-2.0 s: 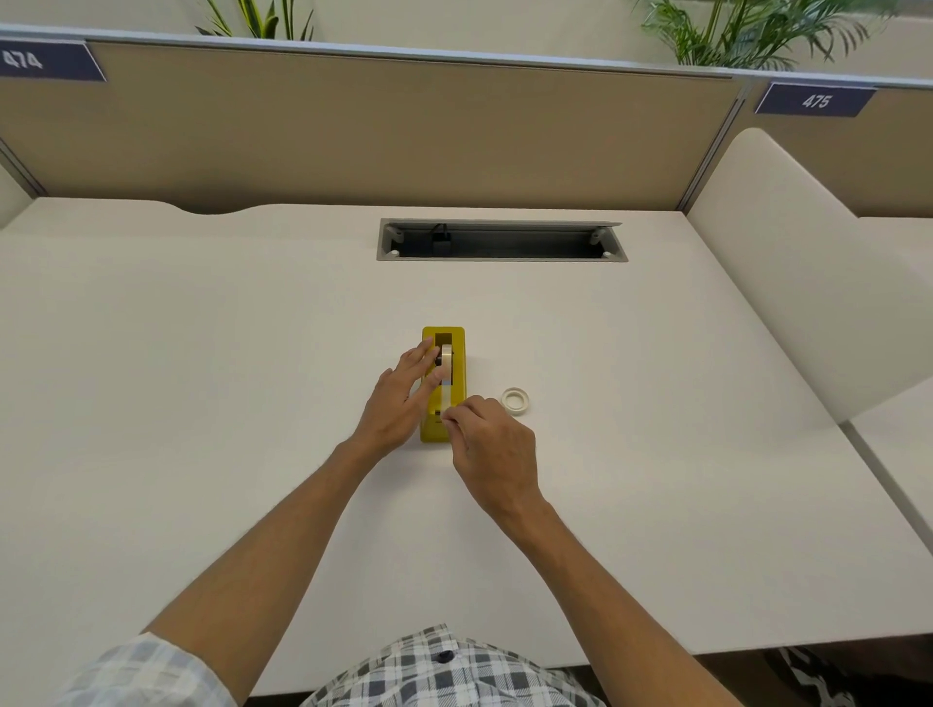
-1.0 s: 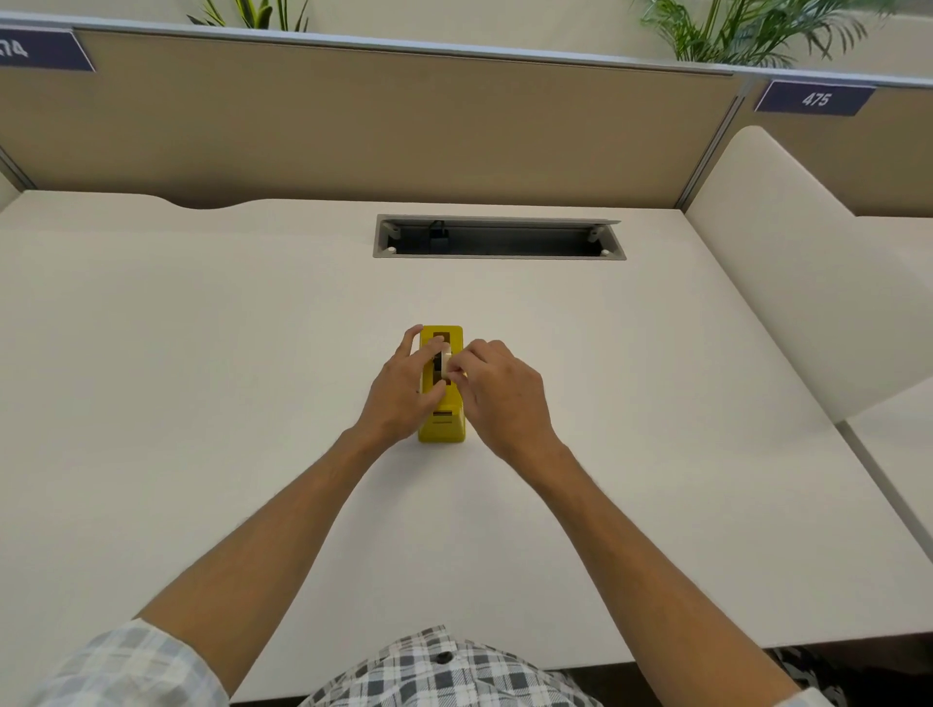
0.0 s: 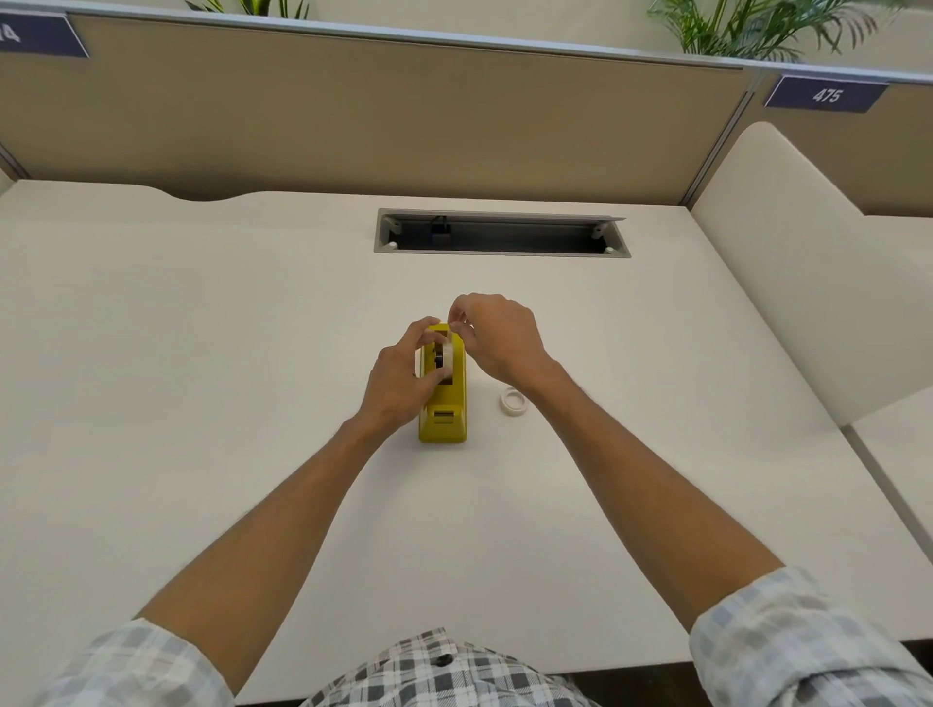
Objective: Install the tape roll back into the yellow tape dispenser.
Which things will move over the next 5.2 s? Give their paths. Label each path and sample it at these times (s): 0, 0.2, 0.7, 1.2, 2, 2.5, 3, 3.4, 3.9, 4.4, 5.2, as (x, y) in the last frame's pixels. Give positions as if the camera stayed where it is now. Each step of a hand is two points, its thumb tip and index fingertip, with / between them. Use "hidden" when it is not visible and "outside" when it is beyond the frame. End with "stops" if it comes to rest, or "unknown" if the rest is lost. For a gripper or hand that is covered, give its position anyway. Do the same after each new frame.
left hand: (450, 369)/(434, 318) (451, 371)/(435, 309) (444, 351)/(436, 309) (456, 366)/(432, 307) (456, 368)/(432, 307) (454, 369)/(430, 293) (454, 367)/(430, 298) (450, 356)/(433, 311) (448, 355)/(438, 348) (449, 361)/(440, 348) (446, 360)/(454, 332)
right hand: (455, 317)/(453, 316) (455, 322)/(455, 319) (452, 321)/(454, 321) (449, 322)/(451, 317) (449, 326)/(450, 323) (450, 320)/(452, 319) (449, 327)/(450, 328) (453, 328)/(450, 329) (451, 333)/(448, 333) (452, 334)/(449, 336) (450, 349)/(451, 353)

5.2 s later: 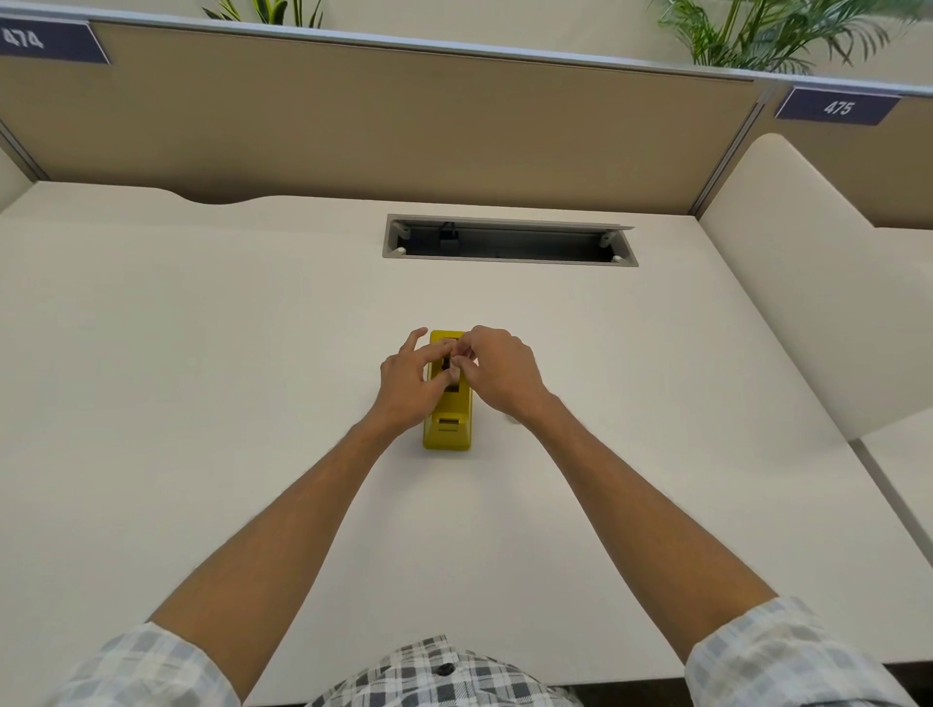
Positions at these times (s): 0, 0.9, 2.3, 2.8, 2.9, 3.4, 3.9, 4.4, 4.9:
left hand: (453, 366)/(461, 338) (455, 378)/(459, 343) (455, 375)/(459, 343) (455, 373)/(460, 345) (456, 373)/(461, 346) (455, 380)/(445, 326) (447, 385)/(439, 336) (457, 379)/(444, 340) (458, 369)/(470, 348)
right hand: (457, 355)/(458, 359) (457, 349)/(458, 351) (461, 354)/(452, 349) (462, 362)/(456, 360) (462, 362)/(456, 357) (449, 369)/(459, 346) (451, 368)/(455, 341) (455, 367)/(457, 339) (456, 369)/(475, 351)

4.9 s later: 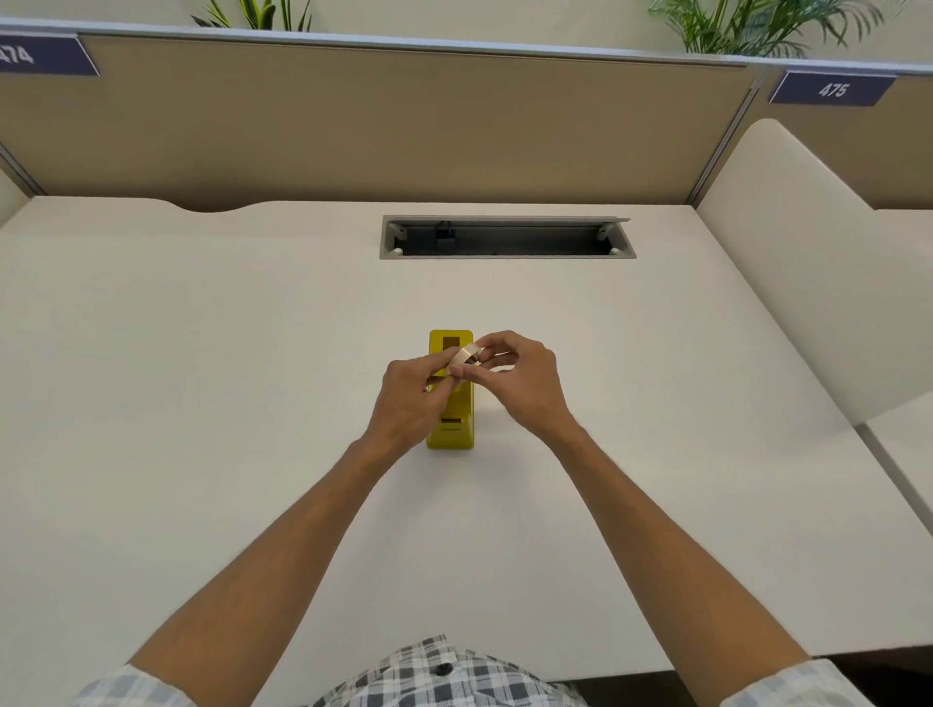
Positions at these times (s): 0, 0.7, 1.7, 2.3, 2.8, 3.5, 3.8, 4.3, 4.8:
left hand: (458, 368)/(469, 347) (449, 368)/(459, 350) (481, 369)/(469, 331) (470, 375)/(457, 331) (458, 382)/(435, 345) (441, 371)/(457, 335) (440, 374)/(458, 343) (443, 378)/(459, 345) (453, 376)/(461, 342)
right hand: (456, 368)/(475, 349) (467, 371)/(467, 357) (469, 353)/(479, 357) (462, 356)/(465, 366) (449, 354)/(456, 370) (448, 355)/(463, 369) (447, 355)/(460, 370) (444, 363)/(455, 365) (454, 365)/(453, 352)

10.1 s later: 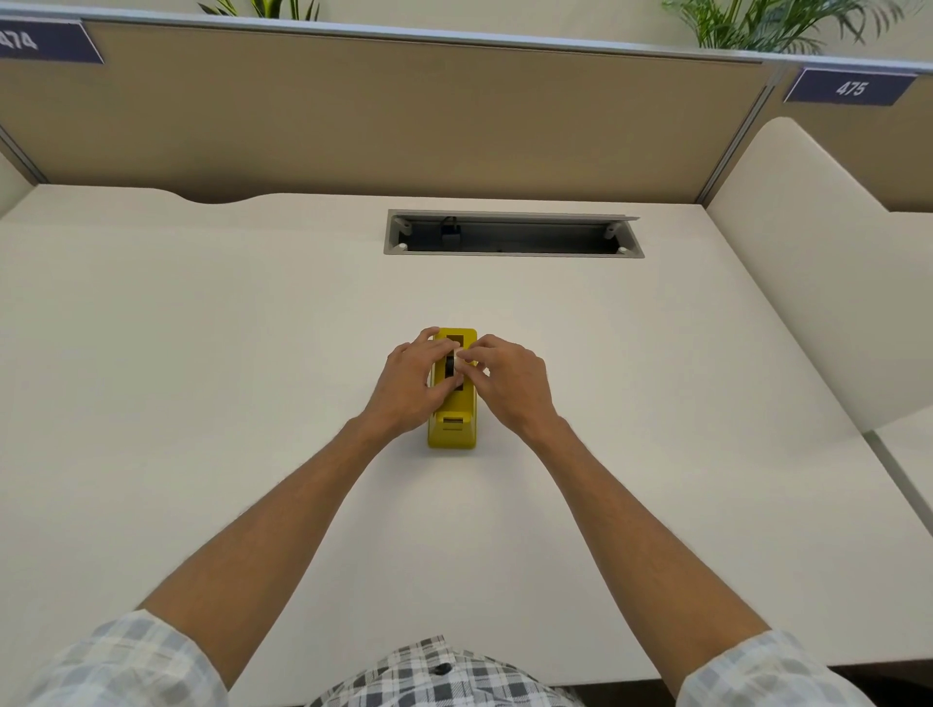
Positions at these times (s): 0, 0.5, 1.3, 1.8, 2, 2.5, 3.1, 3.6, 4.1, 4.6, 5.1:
left hand: (461, 372)/(461, 347) (460, 374)/(461, 348) (461, 376)/(460, 350) (442, 382)/(461, 343) (433, 390)/(455, 341) (433, 394)/(450, 342) (432, 393)/(451, 342) (436, 392)/(446, 344) (439, 390)/(439, 347) (439, 392)/(439, 350) (452, 429)/(441, 410)
right hand: (461, 359)/(457, 365) (463, 352)/(463, 355) (461, 356)/(466, 359) (461, 351)/(463, 354) (463, 356)/(463, 363) (459, 381)/(463, 389) (460, 390)/(463, 394) (460, 403)/(461, 409) (460, 423)/(461, 429) (462, 435)/(463, 441) (461, 462)/(464, 464)

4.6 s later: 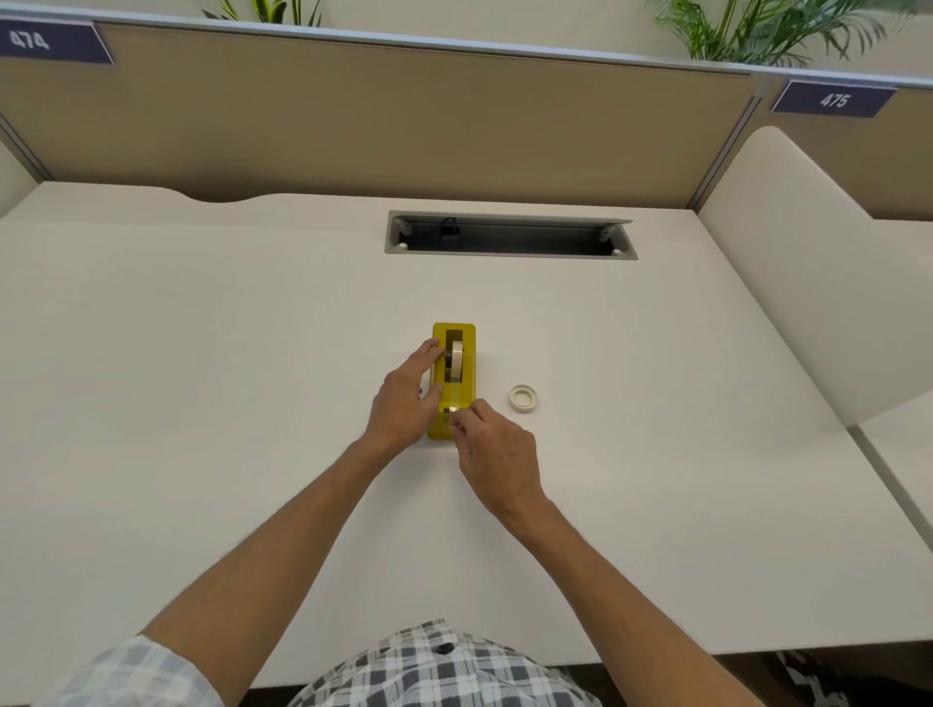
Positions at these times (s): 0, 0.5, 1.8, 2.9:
left hand: (438, 384)/(438, 343) (451, 419)/(441, 401) (449, 425)/(440, 402) (446, 423)/(438, 394)
right hand: (461, 424)/(461, 430) (460, 451)/(463, 454) (455, 424)/(462, 404) (452, 425)/(458, 400)

